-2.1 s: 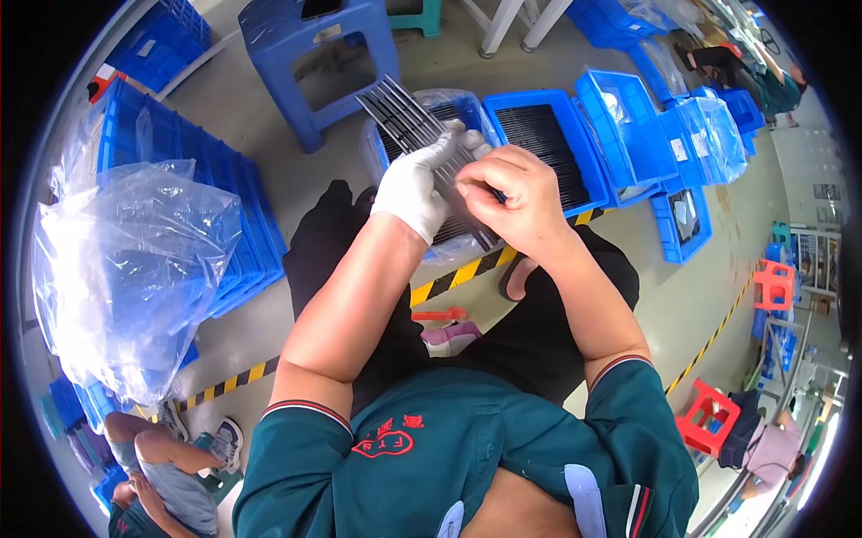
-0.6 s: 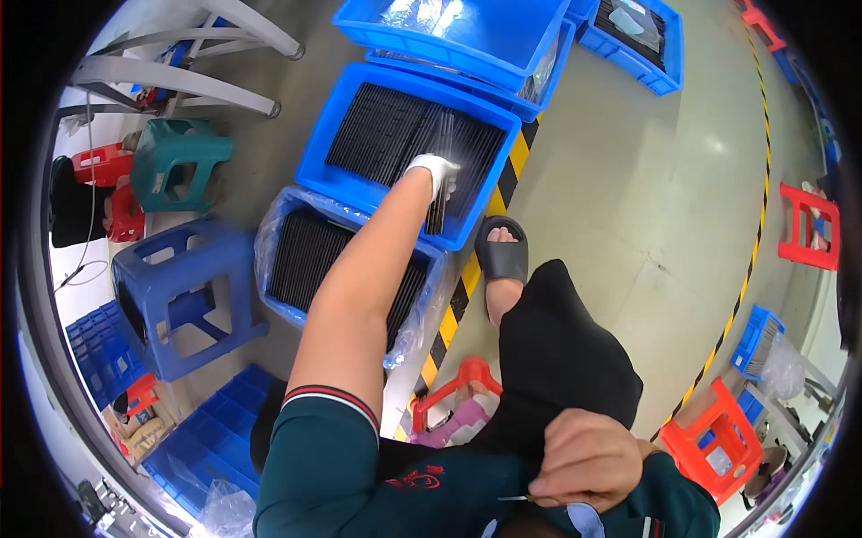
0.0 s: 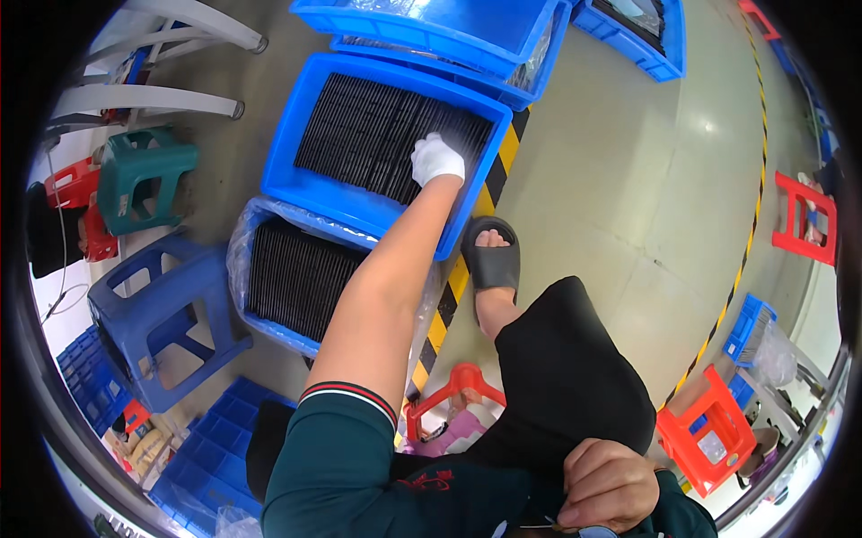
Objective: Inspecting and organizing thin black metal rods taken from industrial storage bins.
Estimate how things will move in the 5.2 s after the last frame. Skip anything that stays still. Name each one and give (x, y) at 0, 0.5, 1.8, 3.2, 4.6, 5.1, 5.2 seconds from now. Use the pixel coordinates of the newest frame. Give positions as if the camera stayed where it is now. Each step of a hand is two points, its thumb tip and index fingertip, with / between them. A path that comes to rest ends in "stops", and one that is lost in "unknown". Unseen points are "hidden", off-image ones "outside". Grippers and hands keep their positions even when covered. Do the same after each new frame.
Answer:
bundle of thin black rods: hidden hidden hidden (267, 270) (262, 511) (279, 513) (290, 516)
small metal pick tool: (550, 527) (539, 533) outside (448, 534) (289, 501) hidden hidden
left hand: (445, 153)/(436, 142) (460, 174)/(454, 160) (341, 324)/(319, 309) (277, 270)/(276, 271) (255, 533)/(240, 522) (281, 525)/(270, 501) (297, 531)/(289, 505)
right hand: (569, 537)/(568, 518) outside/(556, 523) outside (449, 537)/(462, 526) (304, 510)/(294, 502) (217, 487)/(200, 466) (220, 463)/(208, 441)

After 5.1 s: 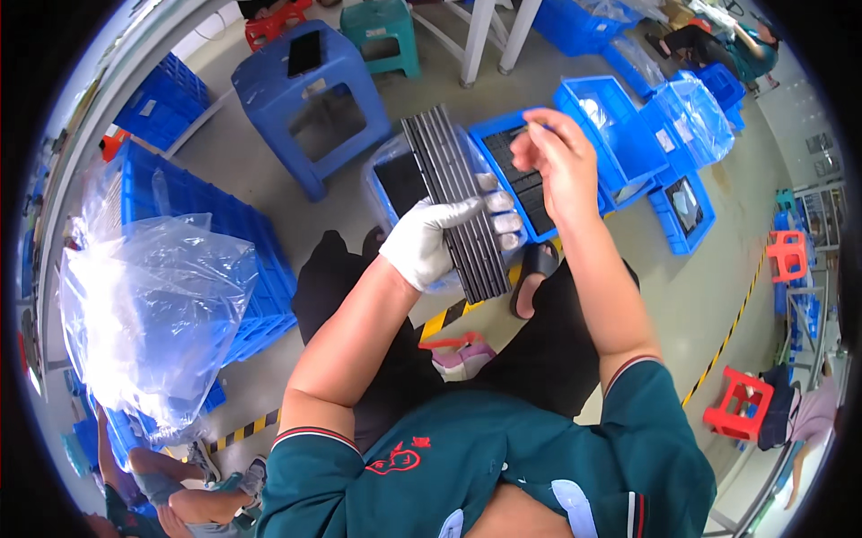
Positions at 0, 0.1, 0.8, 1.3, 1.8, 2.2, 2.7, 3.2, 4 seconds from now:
bundle of thin black rods: (455, 202) (468, 209) (492, 233) (496, 235) (495, 234) (491, 233) (491, 233) (485, 229) (483, 227)
left hand: (475, 197)/(492, 179) (484, 211)/(502, 194) (511, 239)/(529, 227) (514, 238)/(530, 231) (514, 236)/(533, 229) (510, 234)/(527, 228) (509, 236)/(527, 227) (503, 230)/(519, 221) (503, 237)/(514, 220)
right hand: (534, 129)/(524, 118) (516, 133)/(505, 125) (472, 178)/(469, 161) (479, 178)/(475, 160) (483, 174)/(482, 160) (483, 173)/(481, 159) (483, 174)/(482, 160) (489, 169)/(485, 160) (486, 167)/(483, 156)

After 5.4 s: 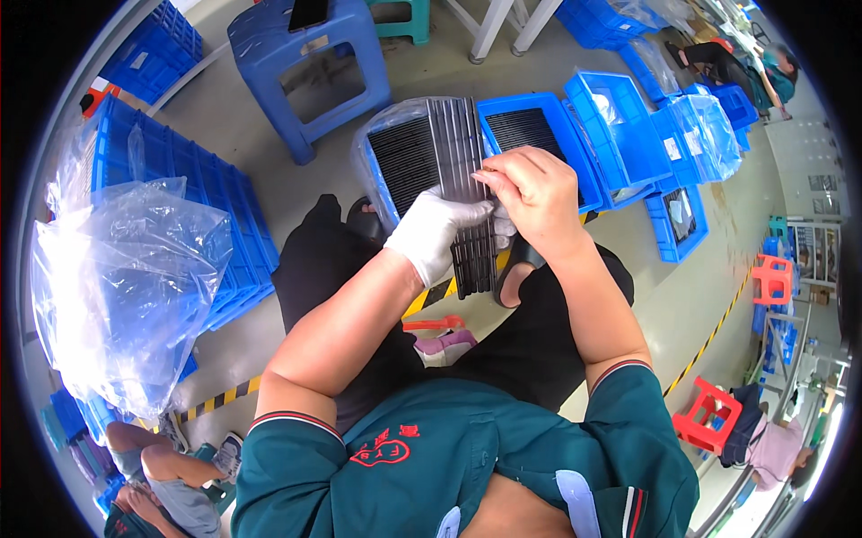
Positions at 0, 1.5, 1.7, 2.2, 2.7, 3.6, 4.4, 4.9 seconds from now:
right hand: (483, 177)/(492, 169) (482, 164)/(490, 156) (476, 171)/(484, 164) (481, 167)/(489, 160) (471, 175)/(482, 170) (470, 180)/(477, 173) (467, 182)/(475, 175) (475, 179)/(486, 172)

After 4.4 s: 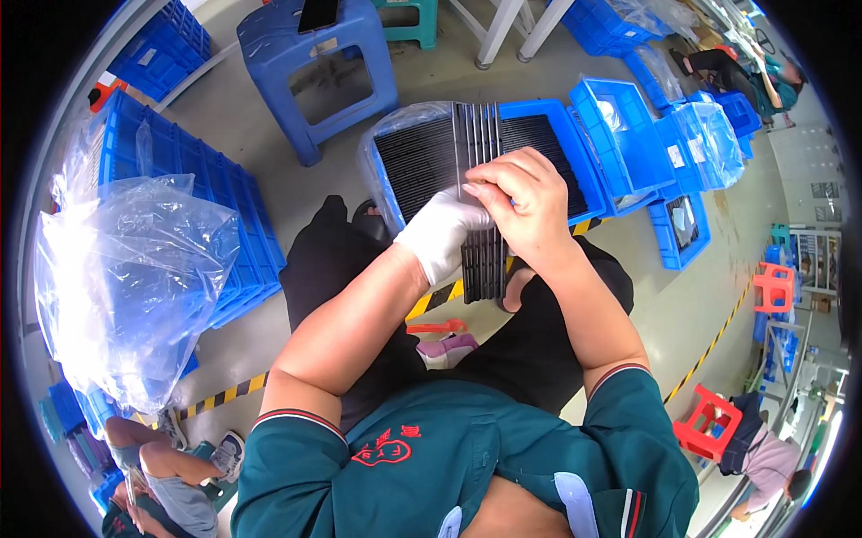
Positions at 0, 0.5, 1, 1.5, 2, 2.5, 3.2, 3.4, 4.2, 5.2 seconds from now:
bundle of thin black rods: (481, 200) (476, 199) (476, 200) (472, 197) (435, 172) stops
left hand: (495, 208)/(502, 194) (495, 204)/(499, 191) (495, 203)/(498, 192) (492, 197)/(498, 185) (440, 144)/(459, 144) (448, 157)/(463, 146) (451, 158)/(460, 150) (452, 158)/(461, 152) (451, 155)/(460, 146) (451, 154)/(459, 146)

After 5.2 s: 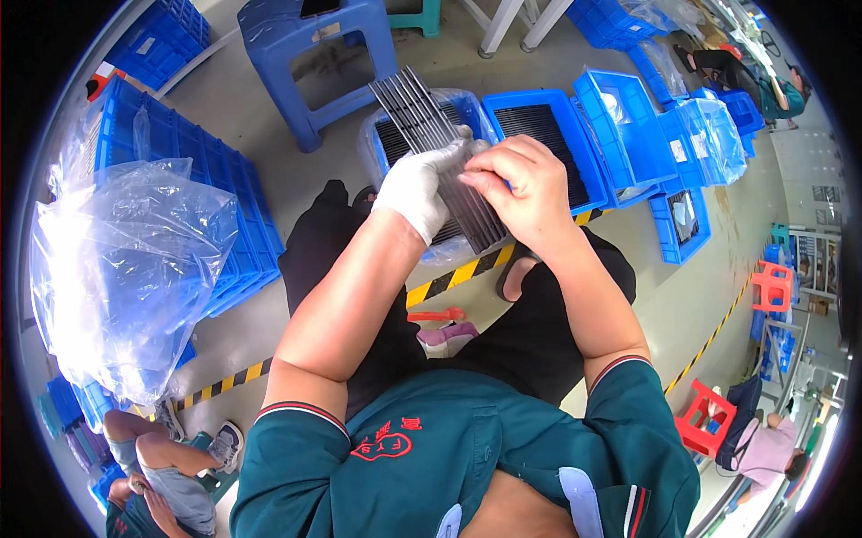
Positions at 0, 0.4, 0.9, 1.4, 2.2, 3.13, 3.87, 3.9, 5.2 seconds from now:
right hand: (471, 175)/(478, 166) (472, 173)/(478, 163) (466, 179)/(476, 171) (469, 173)/(477, 163) (465, 177)/(471, 165) (459, 188)/(468, 179) (464, 182)/(472, 176) (464, 182)/(473, 176) (456, 191)/(468, 184)

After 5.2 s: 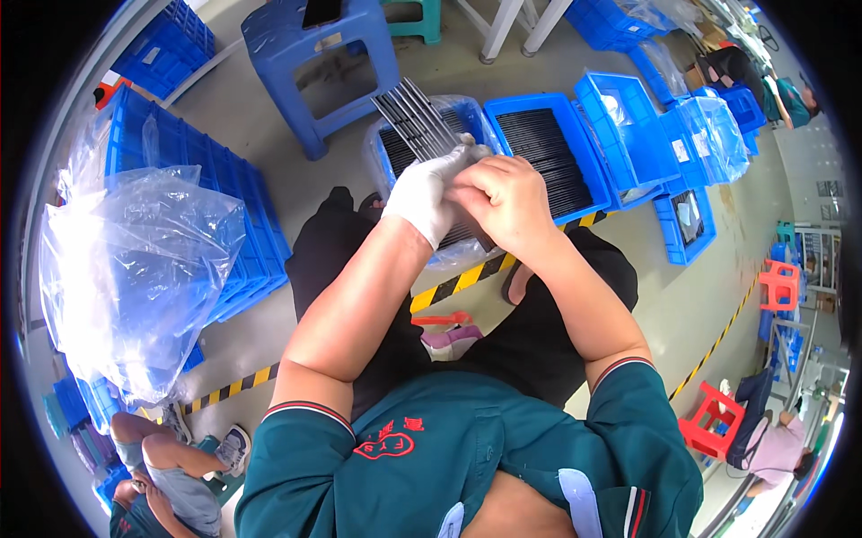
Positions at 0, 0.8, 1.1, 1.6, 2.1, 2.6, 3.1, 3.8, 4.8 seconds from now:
bundle of thin black rods: (436, 164) (501, 200) (538, 175) (531, 179) (547, 186) hidden hidden hidden hidden
small metal pick tool: hidden (564, 298) (611, 308) (635, 298) (656, 287) (657, 289) (658, 286) (647, 306) (596, 286)
left hand: (460, 144)/(471, 142) (518, 195)/(519, 199) (551, 178)/(550, 181) (536, 193)/(531, 188) (552, 186)/(548, 176) (544, 187)/(541, 179) (557, 212)/(558, 206) (549, 211)/(553, 204) (437, 250)/(431, 238)
right hand: (452, 195)/(464, 188) (569, 299)/(581, 292) (607, 317)/(619, 303) (663, 309)/(662, 295) (668, 299)/(662, 289) (668, 298)/(663, 291) (670, 293)/(662, 289) (652, 313)/(652, 302) (591, 296)/(600, 278)

